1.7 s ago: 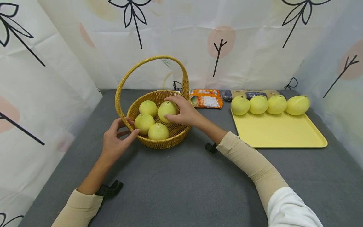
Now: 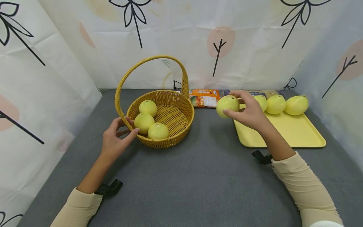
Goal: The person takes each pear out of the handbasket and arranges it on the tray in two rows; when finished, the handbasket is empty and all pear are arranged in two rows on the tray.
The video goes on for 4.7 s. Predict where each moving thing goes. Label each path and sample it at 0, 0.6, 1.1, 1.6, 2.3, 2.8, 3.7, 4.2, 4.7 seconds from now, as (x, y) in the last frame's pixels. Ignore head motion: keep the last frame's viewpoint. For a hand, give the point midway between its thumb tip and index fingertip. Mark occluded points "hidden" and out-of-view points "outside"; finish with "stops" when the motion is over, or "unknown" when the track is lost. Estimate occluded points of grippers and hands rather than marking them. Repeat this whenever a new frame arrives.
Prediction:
yellow-green pear: (227, 107) (248, 107) (246, 118) stops
yellow-green pear: (147, 108) (147, 108) (147, 108) (147, 108) (147, 108) (147, 108) (147, 108) (147, 108) (156, 108)
right hand: (227, 102) (247, 103) (245, 115) (244, 115) (234, 110) (189, 108) (149, 102) (146, 104) (152, 104)

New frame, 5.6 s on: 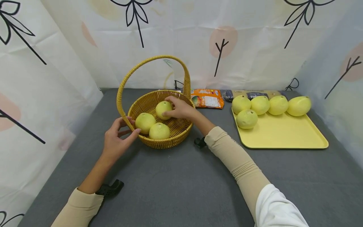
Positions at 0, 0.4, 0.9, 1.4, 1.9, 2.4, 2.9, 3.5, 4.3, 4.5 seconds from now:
yellow-green pear: (164, 110) (166, 106) (167, 102) (167, 102) (169, 104) (174, 108) (188, 112) (209, 118) (236, 119) (245, 112)
right hand: (162, 107) (163, 102) (164, 97) (165, 97) (167, 99) (172, 103) (186, 108) (208, 114) (236, 115) (246, 108)

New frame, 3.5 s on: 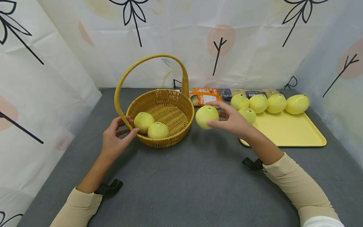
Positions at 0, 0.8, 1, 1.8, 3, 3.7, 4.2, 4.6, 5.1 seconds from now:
yellow-green pear: (207, 117) (233, 118) (243, 111) (271, 105) (265, 118) stops
right hand: (206, 113) (234, 113) (244, 107) (275, 100) (268, 114) (260, 97) (215, 98) (172, 107) (149, 114)

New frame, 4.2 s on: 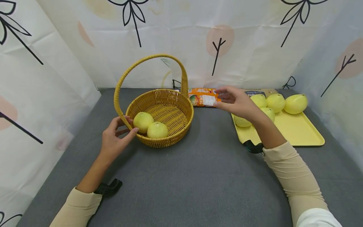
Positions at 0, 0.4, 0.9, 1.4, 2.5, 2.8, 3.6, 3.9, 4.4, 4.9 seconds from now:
yellow-green pear: (143, 122) (143, 122) (143, 122) (143, 122) (147, 115) (150, 109) (157, 109) (163, 112) (179, 118) (198, 126)
right hand: (214, 98) (172, 107) (148, 114) (143, 117) (145, 112) (149, 105) (158, 105) (164, 108) (181, 115) (200, 122)

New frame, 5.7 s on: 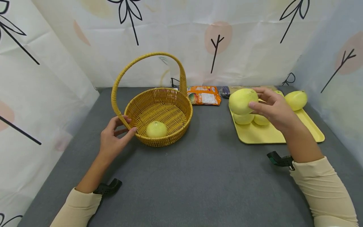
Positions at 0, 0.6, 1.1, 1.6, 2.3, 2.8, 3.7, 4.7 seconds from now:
yellow-green pear: (243, 102) (284, 93) (286, 111) stops
right hand: (250, 98) (291, 90) (291, 108) (288, 110) (291, 105) (271, 90) (185, 112) (155, 125)

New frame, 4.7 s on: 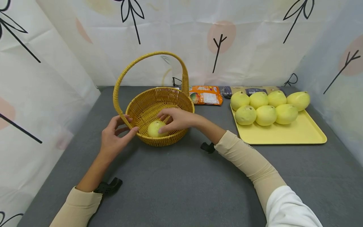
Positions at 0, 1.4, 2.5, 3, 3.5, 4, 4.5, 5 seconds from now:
yellow-green pear: (158, 129) (172, 117) (228, 108) (284, 96) (312, 99) (309, 112) (307, 115) (306, 113)
right hand: (157, 125) (171, 114) (229, 103) (288, 90) (319, 91) (316, 104) (312, 107) (313, 108)

